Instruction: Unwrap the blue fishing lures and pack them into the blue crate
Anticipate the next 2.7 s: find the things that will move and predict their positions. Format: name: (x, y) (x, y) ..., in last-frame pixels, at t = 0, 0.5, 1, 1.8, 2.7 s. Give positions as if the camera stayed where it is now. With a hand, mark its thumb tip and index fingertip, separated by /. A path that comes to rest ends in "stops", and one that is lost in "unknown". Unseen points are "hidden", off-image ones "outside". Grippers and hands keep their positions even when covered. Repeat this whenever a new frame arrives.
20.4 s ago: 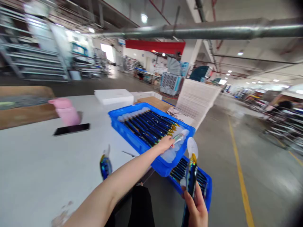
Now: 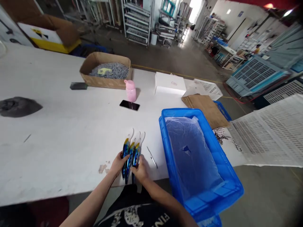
blue and yellow fishing lure: (136, 156) (152, 147) (169, 131) hidden hidden
blue and yellow fishing lure: (130, 158) (143, 153) (158, 150) (179, 143) (175, 128)
blue and yellow fishing lure: (125, 153) (135, 151) (149, 145) (172, 142) (178, 139)
left hand: (132, 153)/(128, 151) (145, 154)/(140, 151) (159, 149)/(150, 144) (178, 144)/(173, 139) (181, 152)/(177, 139)
right hand: (131, 167)/(137, 154) (151, 159)/(154, 145) (169, 136)/(169, 132) (176, 142)/(178, 131) (177, 139)/(179, 130)

